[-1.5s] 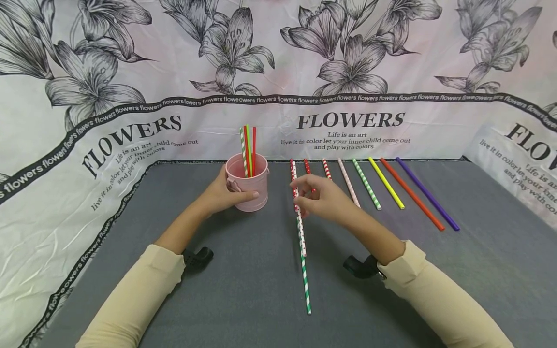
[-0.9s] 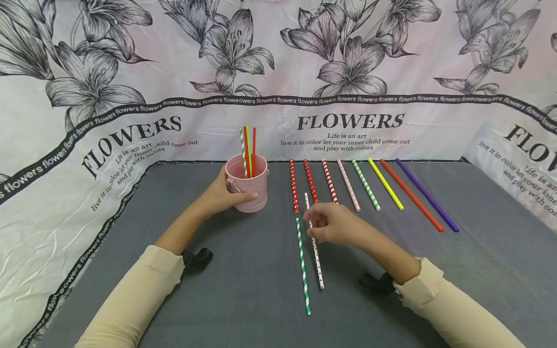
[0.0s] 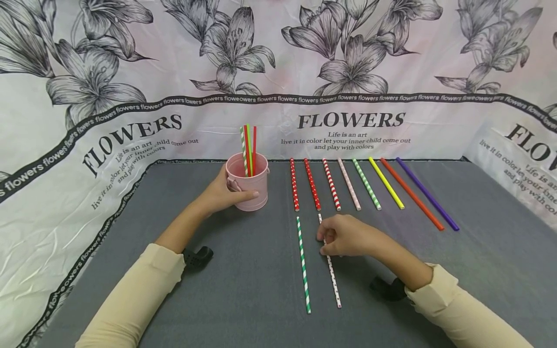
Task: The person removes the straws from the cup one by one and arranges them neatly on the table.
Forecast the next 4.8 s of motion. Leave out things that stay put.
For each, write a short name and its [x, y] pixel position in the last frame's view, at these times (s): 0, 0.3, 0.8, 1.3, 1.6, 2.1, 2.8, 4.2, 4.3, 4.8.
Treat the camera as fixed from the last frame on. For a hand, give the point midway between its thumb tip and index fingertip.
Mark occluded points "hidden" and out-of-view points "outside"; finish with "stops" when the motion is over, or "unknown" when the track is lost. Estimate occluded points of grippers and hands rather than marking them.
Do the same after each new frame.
lime green straw: [250, 159] [250, 159] [250, 159] [250, 159] [250, 159] [250, 159] [238, 156] [238, 157] [239, 156] [244, 153]
right hand: [324, 247] [325, 246] [321, 240] [296, 209] [272, 182] [254, 157] [248, 165] [247, 166] [247, 165] [249, 158]

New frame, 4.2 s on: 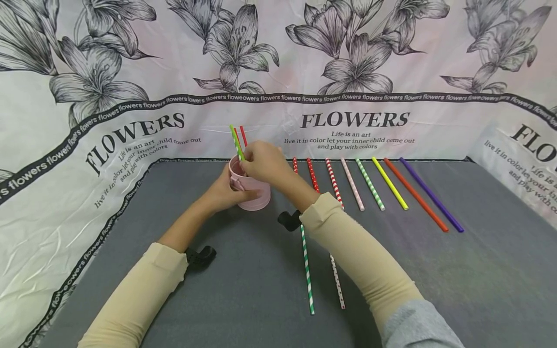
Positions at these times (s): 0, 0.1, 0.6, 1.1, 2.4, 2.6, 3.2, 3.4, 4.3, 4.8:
lime green straw: [241, 157] [242, 156] [247, 152] [250, 149] [279, 129] [281, 138] [293, 167] [297, 172] [326, 206] [342, 233]
right hand: [250, 166] [251, 164] [252, 158] [254, 151] [278, 130] [281, 134] [291, 153] [295, 158] [322, 191] [334, 216]

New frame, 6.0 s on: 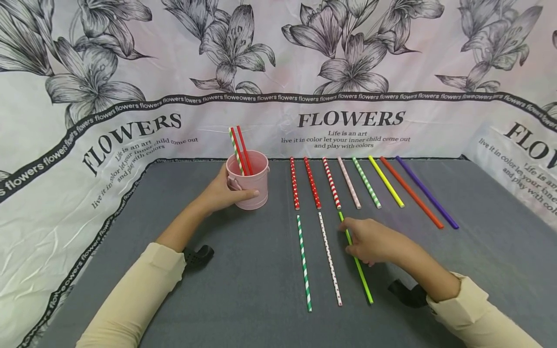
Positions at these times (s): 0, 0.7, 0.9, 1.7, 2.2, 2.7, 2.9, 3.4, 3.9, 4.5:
right hand: [344, 241] [345, 243] [345, 243] [340, 218] [287, 171] [245, 160] [242, 160] [241, 164] [241, 172] [242, 171]

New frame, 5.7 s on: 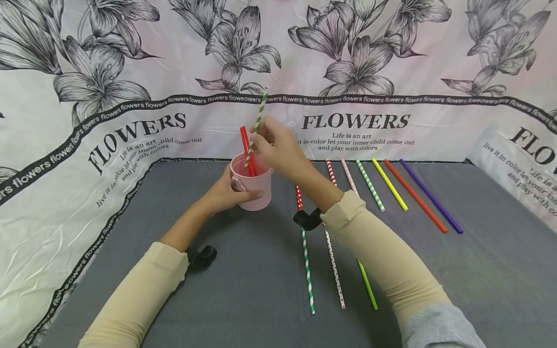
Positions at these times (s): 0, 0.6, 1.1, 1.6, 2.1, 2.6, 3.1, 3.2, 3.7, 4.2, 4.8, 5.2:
green and white striped straw: [256, 129] [277, 120] [285, 158] [308, 179] [326, 201] [351, 217] [370, 238] [373, 242] [382, 255] [385, 258] [384, 257] [367, 219]
right hand: [258, 137] [276, 124] [284, 143] [305, 165] [322, 187] [343, 202] [360, 222] [363, 227] [372, 249] [376, 252] [374, 252] [368, 239]

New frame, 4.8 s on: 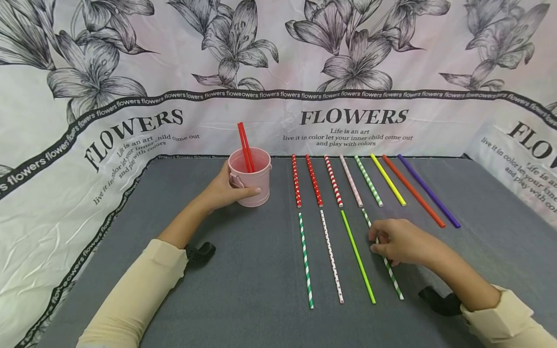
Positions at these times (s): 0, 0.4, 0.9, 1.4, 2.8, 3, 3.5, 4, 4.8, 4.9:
plain red straw: [250, 156] [250, 156] [250, 156] [250, 156] [243, 151] [244, 149] [246, 149] [246, 142] [249, 131] [250, 127]
right hand: [372, 247] [367, 235] [332, 198] [282, 158] [250, 157] [250, 154] [251, 152] [251, 146] [252, 130] [253, 126]

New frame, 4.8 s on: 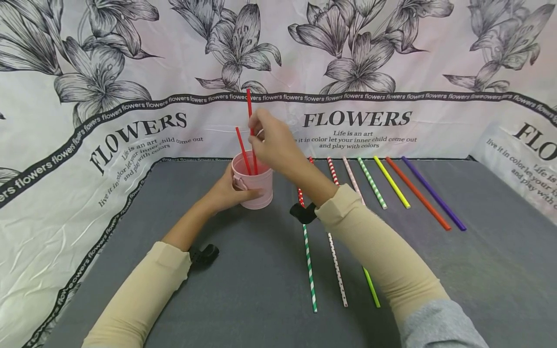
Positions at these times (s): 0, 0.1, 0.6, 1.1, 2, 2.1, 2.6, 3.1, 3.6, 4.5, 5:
plain red straw: [252, 133] [253, 130] [270, 112] [299, 135] [358, 200] [364, 207] [384, 232] [400, 245] [410, 253] stops
right hand: [255, 133] [256, 128] [272, 109] [296, 127] [351, 184] [354, 191] [374, 218] [391, 235] [399, 242] [392, 237] [369, 226]

